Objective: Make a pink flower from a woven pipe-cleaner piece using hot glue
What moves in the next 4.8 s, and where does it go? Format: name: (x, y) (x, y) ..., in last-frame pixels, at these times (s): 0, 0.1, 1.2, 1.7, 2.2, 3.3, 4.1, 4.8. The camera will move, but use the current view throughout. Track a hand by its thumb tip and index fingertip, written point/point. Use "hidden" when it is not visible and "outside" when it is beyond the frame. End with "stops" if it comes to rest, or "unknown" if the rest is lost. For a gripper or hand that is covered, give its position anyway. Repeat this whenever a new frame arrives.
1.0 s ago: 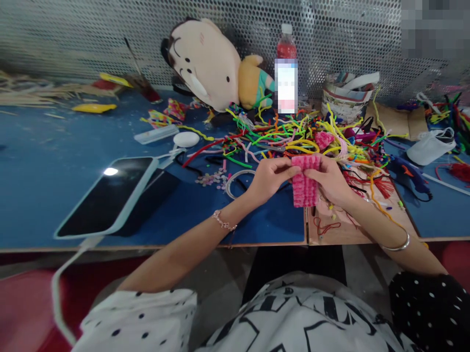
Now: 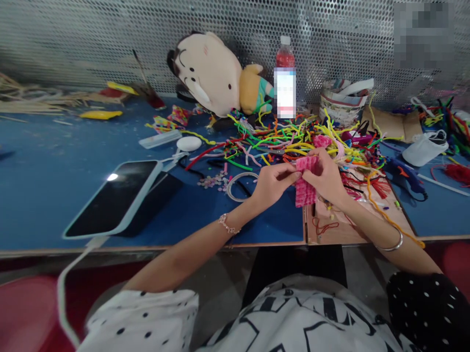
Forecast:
pink woven pipe-cleaner piece: (306, 182) (307, 182) (306, 181) (306, 183) (303, 184) (300, 171) (293, 155) (297, 149)
left hand: (305, 173)/(297, 180) (304, 174)/(299, 181) (300, 173)/(296, 179) (301, 172)/(296, 172) (297, 175)/(287, 176) (304, 174)/(295, 174) (304, 172)/(297, 168) (304, 175)/(295, 161)
right hand: (304, 172)/(309, 159) (304, 173)/(308, 160) (304, 174)/(308, 150) (300, 173)/(309, 151) (300, 179)/(302, 154) (295, 177)/(313, 182) (300, 174)/(310, 179) (300, 167)/(307, 173)

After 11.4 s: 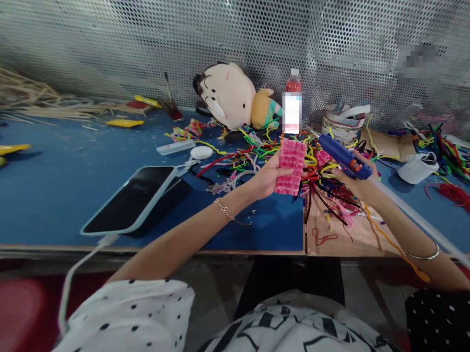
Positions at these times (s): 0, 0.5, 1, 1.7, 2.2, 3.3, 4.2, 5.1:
pink woven pipe-cleaner piece: (290, 167) (289, 173) (290, 174) (290, 175) (291, 175) (289, 173) (291, 176) (291, 177)
blue hot glue gun: (345, 157) (327, 199) (330, 209) (329, 205) (332, 206) (331, 207) stops
left hand: (297, 170)/(297, 151) (289, 175)/(296, 174) (286, 178)/(295, 175) (283, 177)/(293, 174) (282, 177)/(295, 173) (280, 175)/(291, 172) (283, 178)/(294, 176) (283, 178)/(294, 175)
right hand: (329, 170)/(335, 162) (323, 193)/(320, 198) (322, 195)/(328, 208) (320, 197)/(321, 203) (325, 194)/(330, 205) (321, 206)/(317, 197) (322, 196)/(322, 202) (321, 196)/(327, 206)

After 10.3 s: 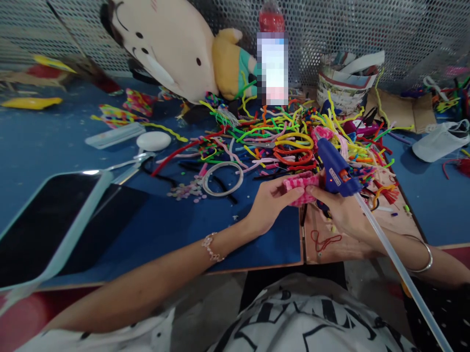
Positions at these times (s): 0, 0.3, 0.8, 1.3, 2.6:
blue hot glue gun: (336, 168) (336, 167) (341, 171) (346, 179) (348, 183)
left hand: (311, 192)/(308, 182) (307, 183)/(307, 181) (307, 189)/(306, 176) (303, 196)/(305, 178) (303, 197)/(307, 184)
right hand: (307, 185)/(320, 185) (307, 184)/(320, 182) (311, 184)/(319, 186) (311, 194)/(313, 187) (309, 197)/(318, 185)

